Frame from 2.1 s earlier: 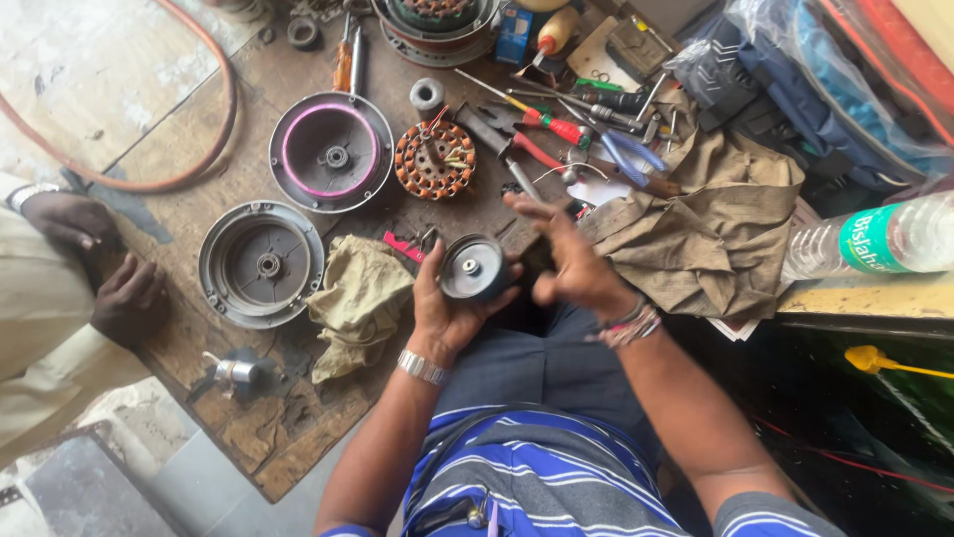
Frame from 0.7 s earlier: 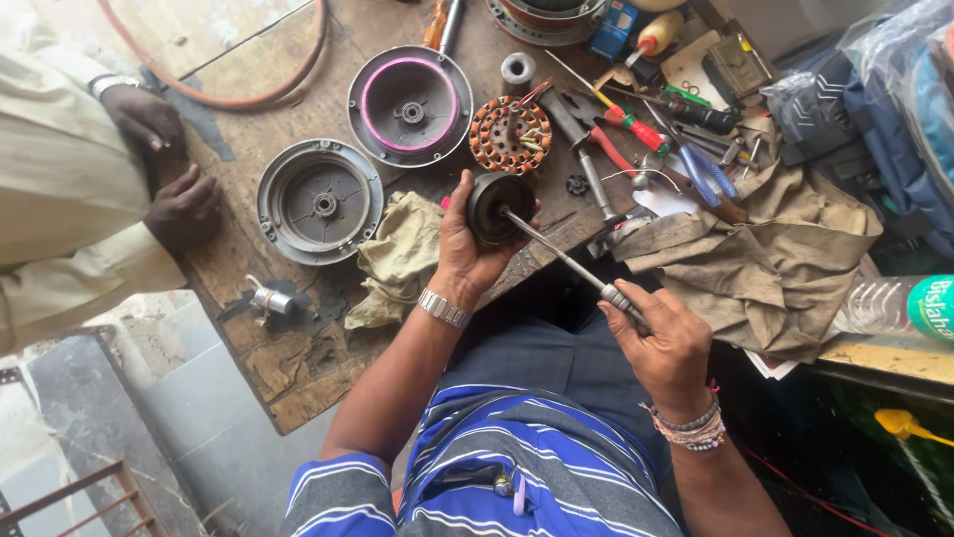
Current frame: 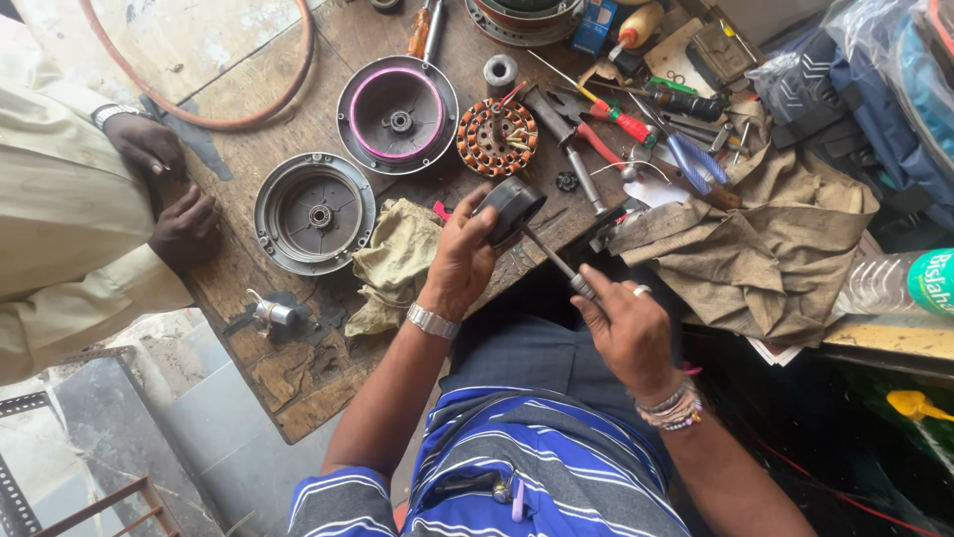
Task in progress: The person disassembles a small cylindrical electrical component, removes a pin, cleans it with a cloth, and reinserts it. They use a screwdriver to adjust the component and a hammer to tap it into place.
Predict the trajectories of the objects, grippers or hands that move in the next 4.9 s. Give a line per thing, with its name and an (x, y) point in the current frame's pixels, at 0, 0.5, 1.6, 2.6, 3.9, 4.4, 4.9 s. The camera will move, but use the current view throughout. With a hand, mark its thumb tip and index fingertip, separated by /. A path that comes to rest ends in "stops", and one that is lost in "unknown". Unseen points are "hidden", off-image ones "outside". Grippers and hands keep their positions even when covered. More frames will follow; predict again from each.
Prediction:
black cylindrical rotor housing: (508, 209) (501, 224) (534, 202) (512, 203) (501, 223) (496, 242) (515, 204)
long grey-handled screwdriver: (566, 272) (551, 291) (571, 257) (543, 259) (539, 278) (529, 303) (543, 271)
left hand: (488, 209)/(494, 178) (472, 236)/(486, 164) (506, 190)/(526, 179) (502, 189)/(508, 163) (465, 227)/(508, 172) (443, 254)/(534, 158) (472, 211)/(518, 155)
right hand: (579, 297)/(586, 266) (554, 297)/(551, 273) (570, 277)/(585, 244) (558, 268)/(541, 254) (538, 278)/(524, 245) (549, 281)/(515, 260) (534, 281)/(513, 254)

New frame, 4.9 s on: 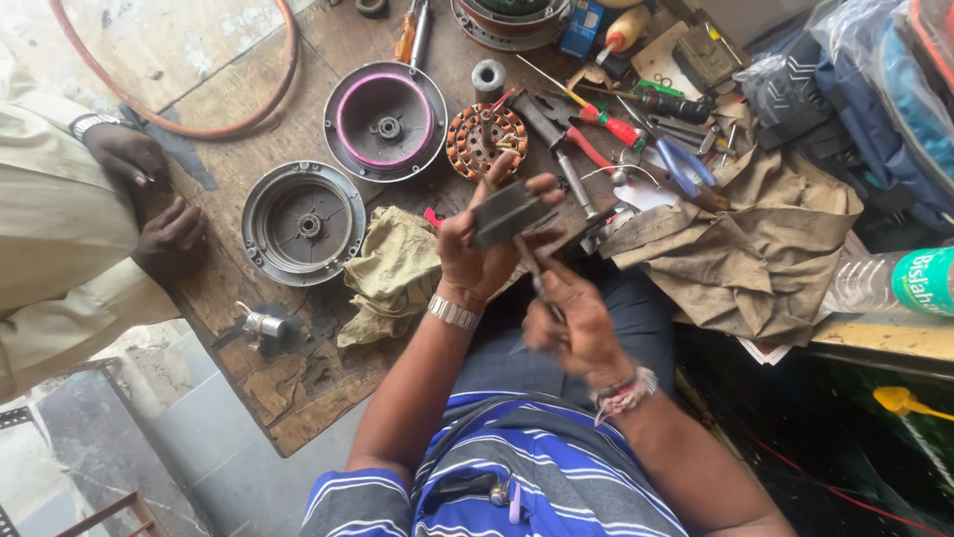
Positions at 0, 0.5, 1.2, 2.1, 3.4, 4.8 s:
black cylindrical rotor housing: (508, 215) (526, 207) (493, 258) (508, 235) (606, 184) (436, 210)
long grey-handled screwdriver: (538, 280) (551, 269) (532, 314) (541, 293) (612, 238) (663, 150)
left hand: (466, 224)/(510, 164) (487, 202)/(522, 167) (451, 275)/(521, 176) (474, 242)/(524, 165) (360, 282)/(464, 298) (393, 187)/(427, 180)
right hand: (530, 291)/(508, 263) (558, 268)/(541, 250) (553, 287)/(522, 261) (541, 304)/(517, 272) (609, 261)/(614, 232) (672, 200)/(677, 165)

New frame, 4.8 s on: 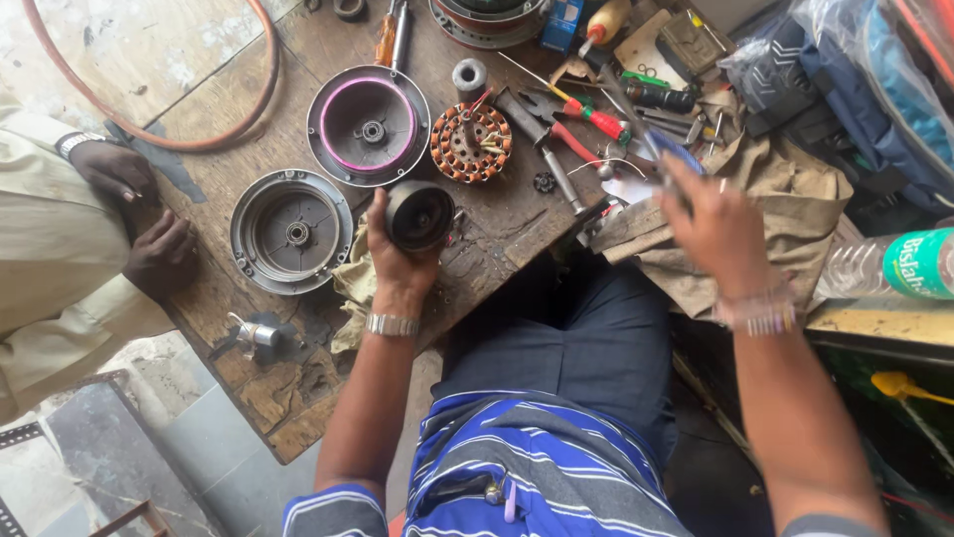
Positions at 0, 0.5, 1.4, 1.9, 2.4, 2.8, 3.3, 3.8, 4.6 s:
black cylindrical rotor housing: (419, 215) (398, 242) (482, 228) (493, 232) (498, 230) (500, 229) (501, 230) (459, 212) (494, 225)
long grey-handled screwdriver: (647, 143) (632, 121) stops
small metal shaft pin: hidden hidden (494, 227) (506, 227) (518, 229) (523, 230) (520, 234) (536, 232) (518, 237)
left hand: (373, 194)/(409, 184) (359, 217)/(404, 210) (443, 213)/(483, 207) (456, 217)/(489, 215) (464, 215)/(488, 203) (470, 215)/(488, 192) (467, 212)/(491, 196) (424, 195)/(458, 189) (463, 200)/(490, 182)
right hand: (660, 194)/(664, 158) (524, 203)/(522, 188) (505, 227)/(507, 208) (507, 239)/(510, 221) (516, 240)/(523, 216) (519, 241)/(524, 217) (517, 251)/(527, 202) (524, 255)/(544, 206) (526, 247)/(522, 202)

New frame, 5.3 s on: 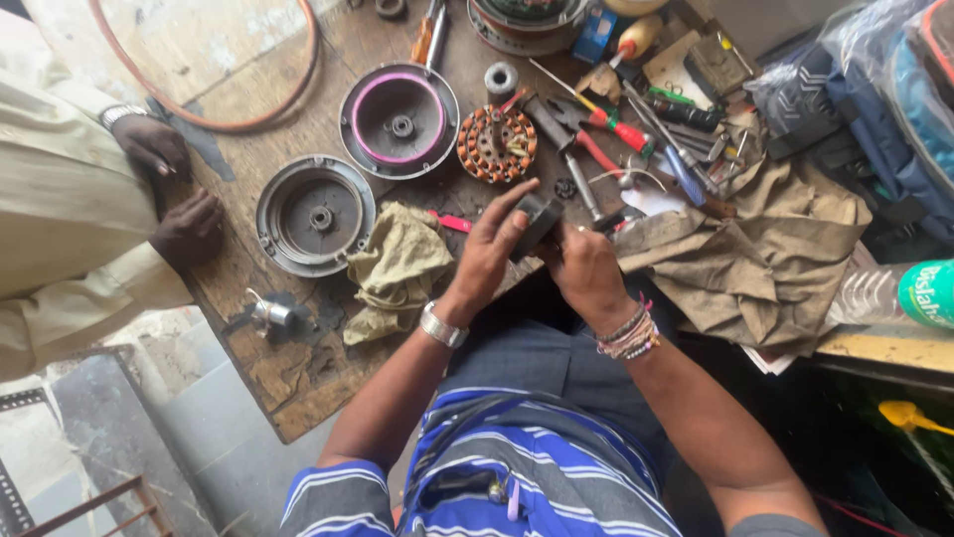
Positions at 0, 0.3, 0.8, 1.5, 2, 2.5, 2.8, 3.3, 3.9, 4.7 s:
black cylindrical rotor housing: (532, 227) (517, 216) (538, 240) (533, 266) (519, 271) (516, 256) (532, 266) (511, 243) (522, 255) (532, 243)
small metal shaft pin: (528, 225) (524, 222) (520, 237) (513, 260) (486, 249) (488, 247) (486, 245) (484, 242) (505, 242) (532, 241)
left hand: (523, 215)/(534, 181) (483, 198)/(511, 188) (528, 256)/(540, 225) (507, 273)/(515, 242) (494, 260)/(505, 256) (494, 248)/(504, 241) (505, 267)/(511, 249) (489, 243)/(496, 232) (500, 250)/(510, 236) (501, 243)/(518, 228)
right hand: (534, 242)/(548, 232) (590, 212)/(579, 193) (576, 216)/(544, 204) (553, 271)/(541, 237) (528, 309)/(535, 243) (540, 309)/(537, 236) (556, 240)/(515, 260) (558, 234)/(554, 266) (558, 245)/(547, 269) (511, 275)/(568, 181)

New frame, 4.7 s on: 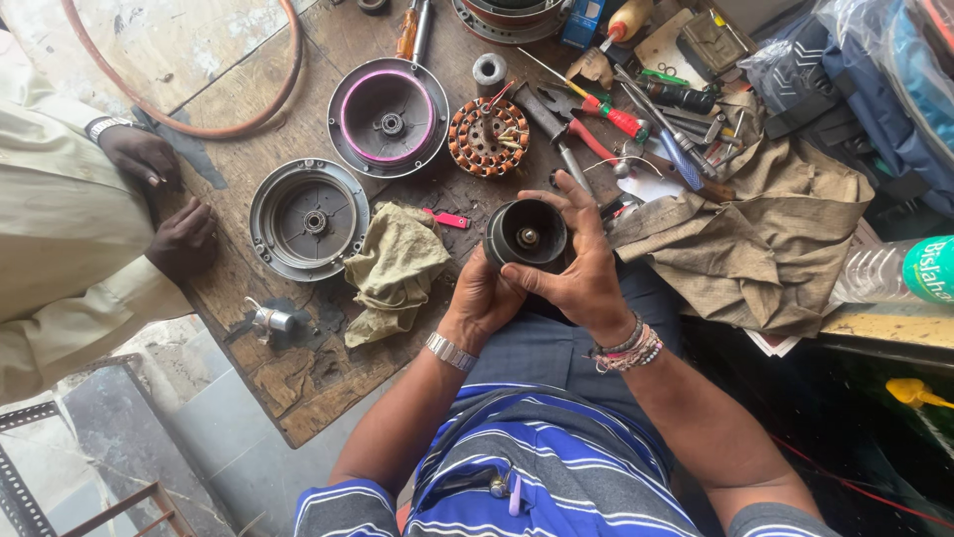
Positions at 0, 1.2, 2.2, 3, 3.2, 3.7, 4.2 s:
black cylindrical rotor housing: (528, 239) (563, 208) (538, 223) (495, 217) stops
small metal shaft pin: (528, 236) (523, 234) (473, 212) (506, 216) (509, 214) (509, 215) (523, 213)
left hand: (496, 239)/(514, 223) (528, 235)/(530, 225) (453, 217)/(462, 206) (486, 214)/(492, 215) (484, 210)/(493, 210) (487, 212)/(497, 214) (509, 238)/(497, 192)
right hand: (507, 273)/(560, 174) (585, 213)/(595, 171) (517, 240)/(565, 182) (525, 216)/(521, 202) (528, 217)/(525, 203) (530, 221)/(525, 206) (540, 215)/(537, 201)

